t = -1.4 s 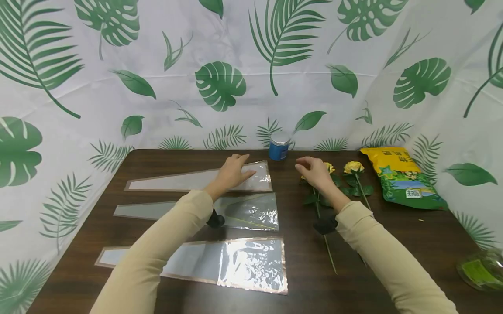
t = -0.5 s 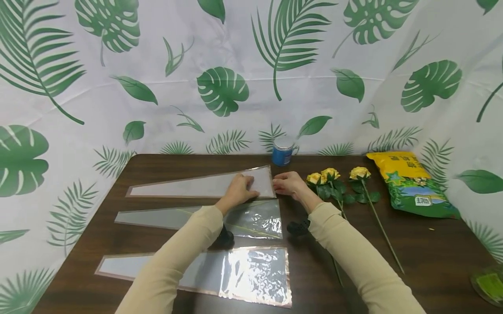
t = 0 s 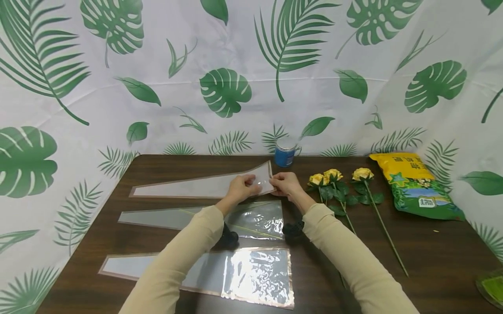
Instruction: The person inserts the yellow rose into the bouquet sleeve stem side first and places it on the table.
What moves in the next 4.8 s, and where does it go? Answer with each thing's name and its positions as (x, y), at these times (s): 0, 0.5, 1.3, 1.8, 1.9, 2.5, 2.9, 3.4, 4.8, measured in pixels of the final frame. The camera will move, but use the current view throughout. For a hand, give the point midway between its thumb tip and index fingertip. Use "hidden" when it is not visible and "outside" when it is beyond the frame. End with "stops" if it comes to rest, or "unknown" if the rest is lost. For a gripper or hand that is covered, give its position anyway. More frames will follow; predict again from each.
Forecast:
yellow rose: (320, 194) (320, 194) (320, 194) (320, 194) (330, 227) (318, 214) (319, 176) (325, 156) (276, 176)
right hand: (272, 181) (270, 178) (284, 180) (331, 219) (330, 221) (315, 204) (321, 168) (328, 150) (299, 157)

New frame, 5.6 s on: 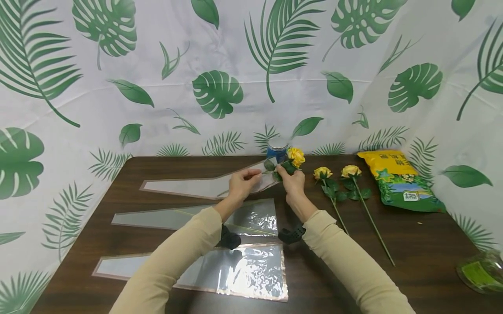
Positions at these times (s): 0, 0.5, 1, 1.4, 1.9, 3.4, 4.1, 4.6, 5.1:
pink bouquet sleeve: (211, 188) (210, 189) (210, 189) (211, 187) (209, 185) (203, 182) stops
gray-green bouquet sleeve: (189, 218) (189, 218) (189, 218) (189, 218) (189, 218) (189, 218) (189, 218) (208, 216) (204, 220)
yellow rose: (253, 181) (248, 182) (243, 182) (234, 184) (227, 183) (210, 183) (214, 182) stops
left hand: (263, 173) (263, 175) (263, 173) (264, 171) (263, 170) (237, 181) (253, 213) (256, 212) (261, 207)
right hand: (283, 167) (293, 160) (297, 161) (288, 167) (281, 169) (275, 178) (287, 208) (272, 213) (268, 207)

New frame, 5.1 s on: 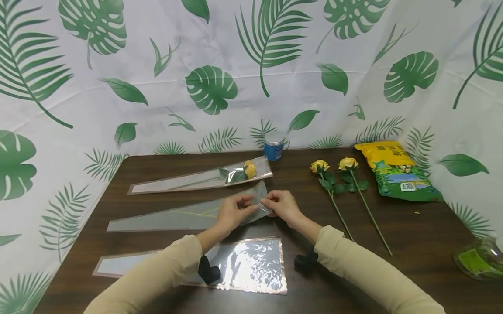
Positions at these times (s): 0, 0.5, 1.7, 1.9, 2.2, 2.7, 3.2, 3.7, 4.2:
gray-green bouquet sleeve: (191, 217) (199, 212) (199, 222) (197, 220) (197, 219) (196, 218) (197, 213) (200, 211) (203, 206)
yellow rose: (332, 199) (332, 199) (332, 199) (332, 199) (337, 206) (321, 203) (328, 155) (308, 164) (280, 179)
left hand: (258, 202) (259, 203) (254, 198) (254, 198) (257, 199) (257, 199) (259, 198) (261, 196) (266, 193)
right hand: (265, 203) (264, 202) (277, 195) (309, 189) (338, 201) (319, 194) (329, 152) (306, 168) (285, 179)

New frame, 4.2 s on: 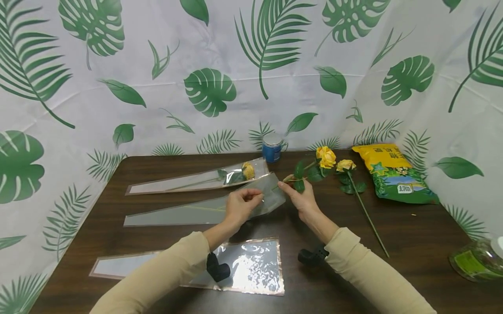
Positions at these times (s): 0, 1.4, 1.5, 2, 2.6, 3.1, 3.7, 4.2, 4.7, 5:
yellow rose: (281, 183) (260, 195) (258, 195) (258, 194) (259, 195) (250, 195) (239, 196) (236, 198) (226, 201) (223, 201)
left hand: (265, 195) (268, 190) (270, 190) (269, 192) (269, 191) (269, 190) (268, 186) stops
right hand: (283, 181) (288, 178) (287, 180) (296, 171) (305, 168) (296, 174) (293, 180) (291, 184) (280, 192) (276, 197)

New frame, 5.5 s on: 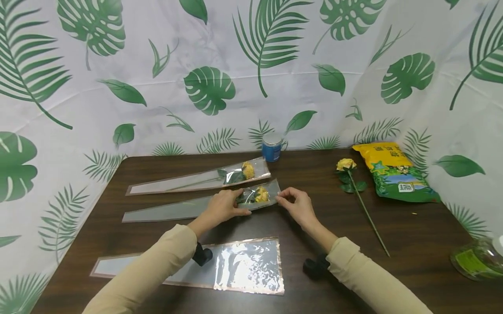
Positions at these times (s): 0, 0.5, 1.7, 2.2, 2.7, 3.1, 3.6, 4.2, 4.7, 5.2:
pale blue bouquet sleeve: (192, 270) (192, 270) (194, 242) (203, 239) (201, 243) (204, 243) (210, 240) (210, 234) (218, 231) (213, 235)
yellow rose: (362, 202) (362, 202) (362, 202) (362, 202) (362, 202) (349, 204) (337, 180) (325, 183) (296, 201) (293, 205)
left hand: (249, 200) (248, 210) (268, 231) (267, 225) (266, 226) (268, 225) (271, 225) (272, 223) (277, 218) (278, 219)
right hand: (280, 199) (293, 221) (276, 236) (286, 230) (359, 196) (348, 197) (340, 176) (325, 184) (298, 203) (306, 188)

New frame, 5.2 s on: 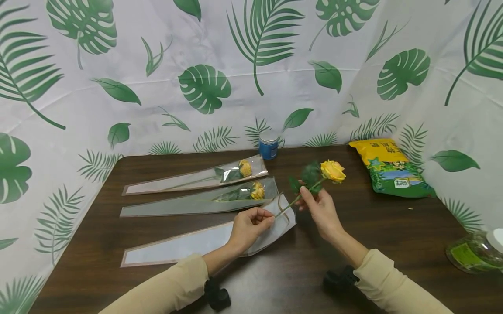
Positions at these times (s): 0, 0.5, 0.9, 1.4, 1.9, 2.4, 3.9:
pale blue bouquet sleeve: (208, 241) (208, 239) (208, 236) (207, 237) (212, 234) (214, 232) hidden
yellow rose: (291, 204) (286, 205) (273, 215) (266, 217) (253, 221) (249, 222) hidden
left hand: (275, 218) (274, 214) (275, 210) (273, 211) (277, 209) (278, 207) unknown
right hand: (303, 186) (307, 190) (298, 198) (308, 191) (308, 193) (305, 197) unknown

